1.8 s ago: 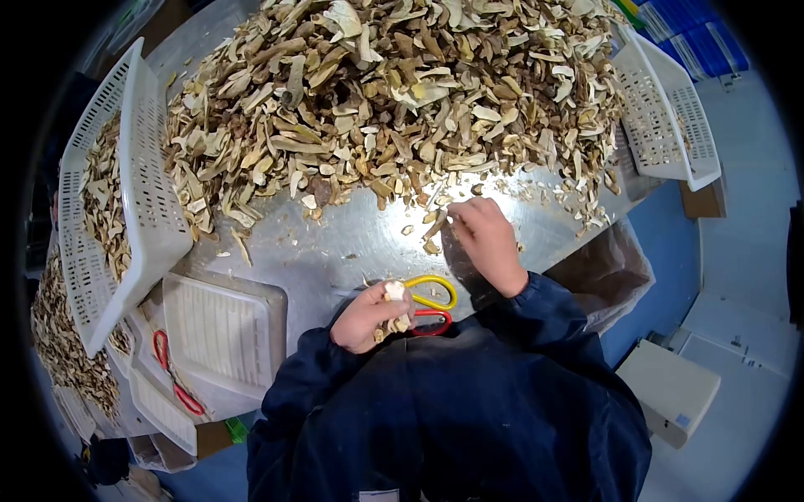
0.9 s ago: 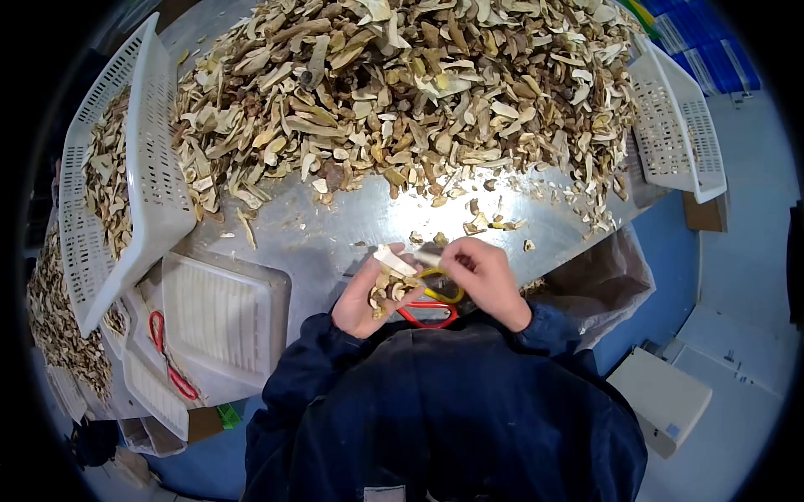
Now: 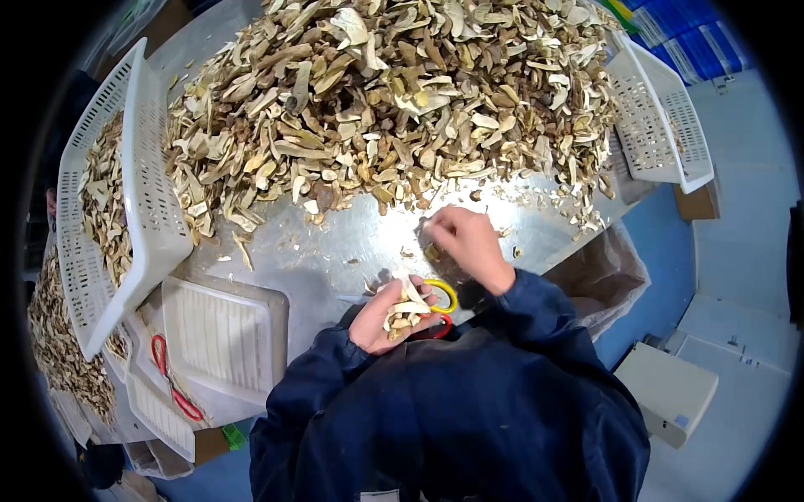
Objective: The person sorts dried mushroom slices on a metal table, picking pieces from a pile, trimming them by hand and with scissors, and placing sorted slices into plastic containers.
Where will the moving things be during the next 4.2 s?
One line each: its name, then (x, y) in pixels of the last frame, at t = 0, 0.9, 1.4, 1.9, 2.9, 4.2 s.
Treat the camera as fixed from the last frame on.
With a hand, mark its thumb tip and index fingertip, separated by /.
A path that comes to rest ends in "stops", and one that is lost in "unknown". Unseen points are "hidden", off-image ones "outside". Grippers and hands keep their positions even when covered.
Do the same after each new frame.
handful of dried mushroom slices: (406, 307) (402, 283) (400, 297) (407, 295) (197, 341) (208, 349)
left hand: (396, 278)/(419, 281) (416, 290)/(410, 285) (407, 286)/(413, 278) (416, 307)/(416, 299) (205, 342)/(185, 328) (375, 259)/(402, 257)
right hand: (432, 225)/(436, 225) (425, 284)/(428, 284) (437, 258)/(436, 264) (425, 309)/(427, 302) (483, 195)/(486, 188) (472, 179)/(478, 166)

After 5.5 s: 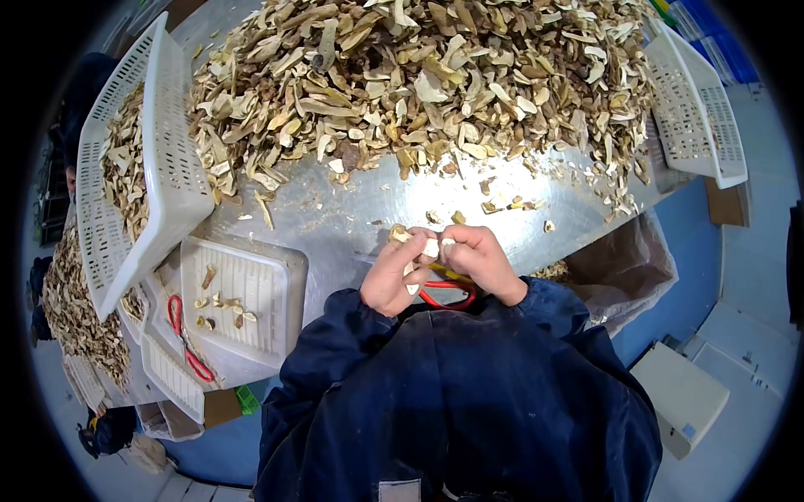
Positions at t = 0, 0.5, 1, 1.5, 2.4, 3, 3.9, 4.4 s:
handful of dried mushroom slices: (415, 255) (385, 249) (394, 250) (394, 253) (388, 243) (387, 239) (398, 249) (399, 256)
left hand: (418, 236)/(429, 235) (371, 228)/(404, 214) (384, 224)/(407, 213) (389, 224)/(410, 216) (376, 222)/(398, 204) (373, 220)/(399, 200) (391, 224)/(414, 208) (408, 239)/(413, 233)
right hand: (444, 248)/(447, 262) (485, 155)/(487, 147) (464, 142)/(469, 137) (462, 184)/(459, 170) (445, 150)/(457, 139) (430, 219)/(444, 237) (426, 230)/(429, 236) (431, 229)/(437, 238)

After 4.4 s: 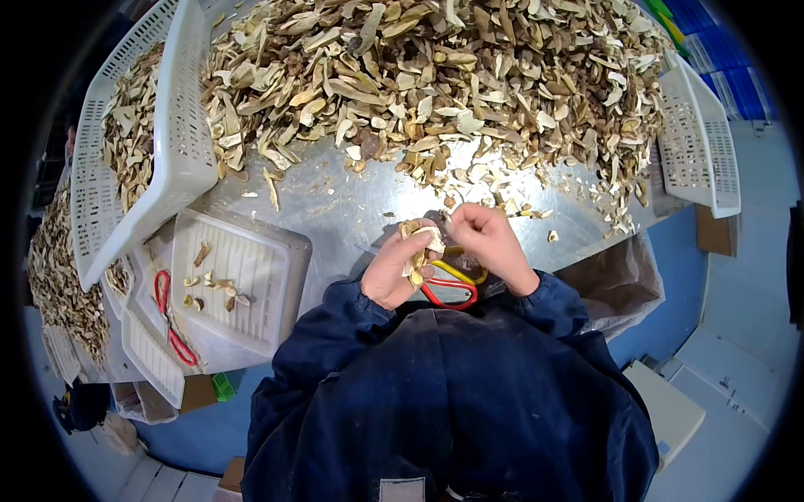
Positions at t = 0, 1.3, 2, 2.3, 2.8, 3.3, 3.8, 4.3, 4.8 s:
handful of dried mushroom slices: (421, 248) (419, 249) (399, 247) (397, 253) (414, 252) (281, 267) (220, 295) stops
left hand: (426, 234)/(429, 228) (425, 234)/(430, 229) (386, 218)/(398, 217) (391, 227)/(400, 223) (427, 245)/(434, 234) (287, 248)/(289, 235) (328, 256)/(323, 225) (409, 237)/(418, 242) (419, 229)/(428, 228)
right hand: (450, 226)/(454, 235) (443, 243)/(446, 252) (429, 254)/(438, 244) (454, 236)/(443, 253) (450, 249)/(440, 261) (560, 206)/(562, 205) (464, 180)/(469, 172) (499, 157)/(505, 159) (495, 167)/(496, 165)

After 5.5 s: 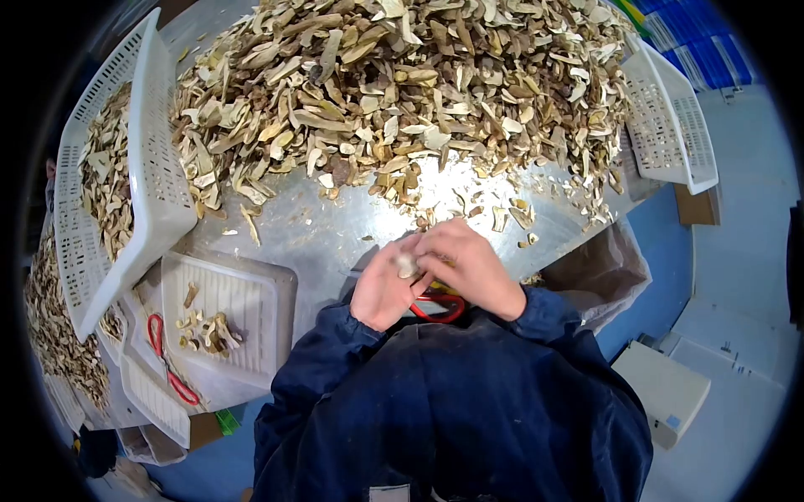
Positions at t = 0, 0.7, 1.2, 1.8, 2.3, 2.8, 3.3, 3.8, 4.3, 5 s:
handful of dried mushroom slices: (406, 266) (420, 255) (424, 280) (408, 285) (400, 283) (397, 283) (398, 279) (423, 317) (424, 304) (400, 290)
left hand: (398, 246)/(420, 236) (424, 263)/(429, 256) (429, 289)/(421, 287) (420, 278)/(432, 282) (411, 272)/(423, 278) (407, 272)/(418, 277) (402, 269)/(420, 259) (427, 287)/(438, 302) (427, 270)/(445, 282) (394, 253)/(407, 253)
right hand: (423, 262)/(427, 254) (427, 251)/(422, 252) (434, 282)/(438, 279) (507, 174)/(501, 166) (493, 208)/(500, 202) (511, 220)/(512, 215) (469, 180)/(480, 180) (415, 234)/(420, 232) (583, 259)/(587, 261) (505, 170)/(479, 148)

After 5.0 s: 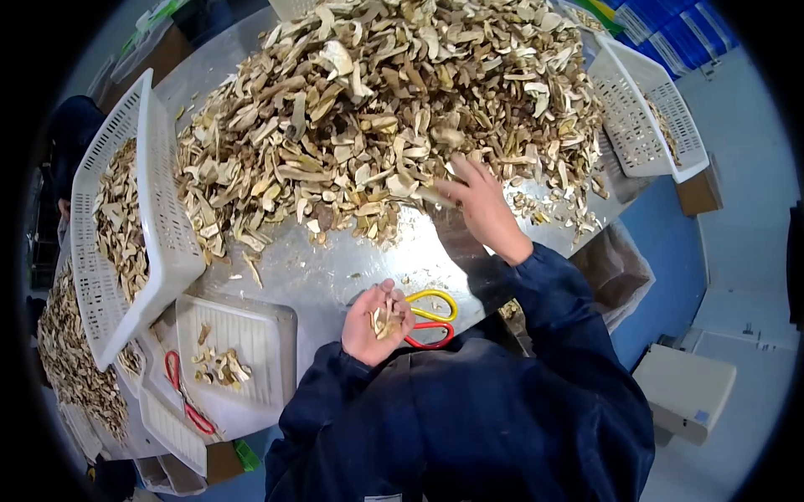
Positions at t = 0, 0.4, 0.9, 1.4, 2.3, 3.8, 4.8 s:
handful of dried mushroom slices: (384, 319) (378, 309) (388, 317) (390, 310) (407, 320) (350, 311) (232, 358)
left hand: (376, 286)/(387, 285) (376, 284)/(392, 269) (386, 290)/(400, 279) (382, 278)/(395, 289) (399, 296)/(422, 289) (343, 302)/(351, 280) (361, 306)/(357, 275)
right hand: (472, 197)/(444, 180) (488, 239)/(481, 229) (461, 237)/(449, 238) (423, 274)/(422, 284) (443, 251)/(455, 251) (442, 211)/(445, 204) (425, 237)/(421, 244)

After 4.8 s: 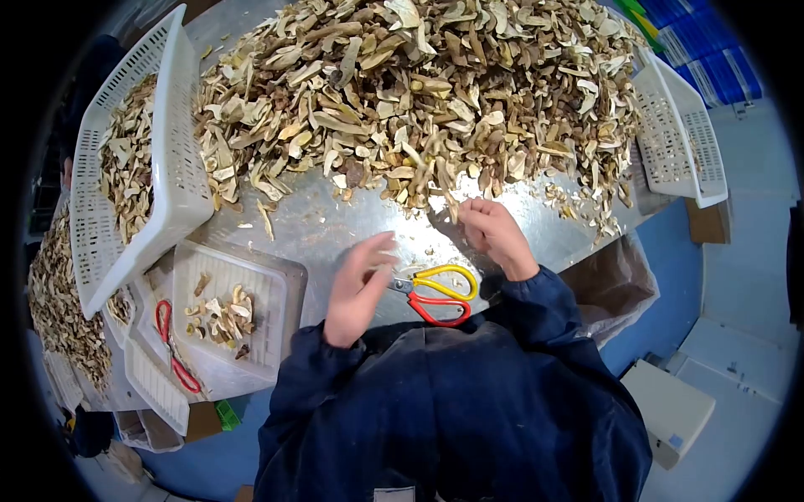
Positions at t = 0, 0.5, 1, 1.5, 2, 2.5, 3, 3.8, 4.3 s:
few pale dried mushroom slices: (451, 207) (414, 252) (390, 279) (389, 281) (402, 261) (414, 280) (413, 279) (411, 284) (378, 282)
left hand: (387, 272)/(386, 238) (399, 235)/(413, 235) (384, 242)/(397, 251) (391, 248)/(405, 247) (405, 247)/(413, 243) (419, 257)/(432, 260) (419, 262)/(424, 266) (418, 262)/(426, 265) (371, 254)/(394, 247)
right hand: (460, 210)/(454, 217) (458, 230)/(445, 245) (451, 193)/(452, 193) (433, 193)/(441, 187) (441, 237)/(435, 244) (432, 267)/(432, 262) (431, 262)/(431, 264) (434, 256)/(428, 257) (428, 186)/(440, 192)

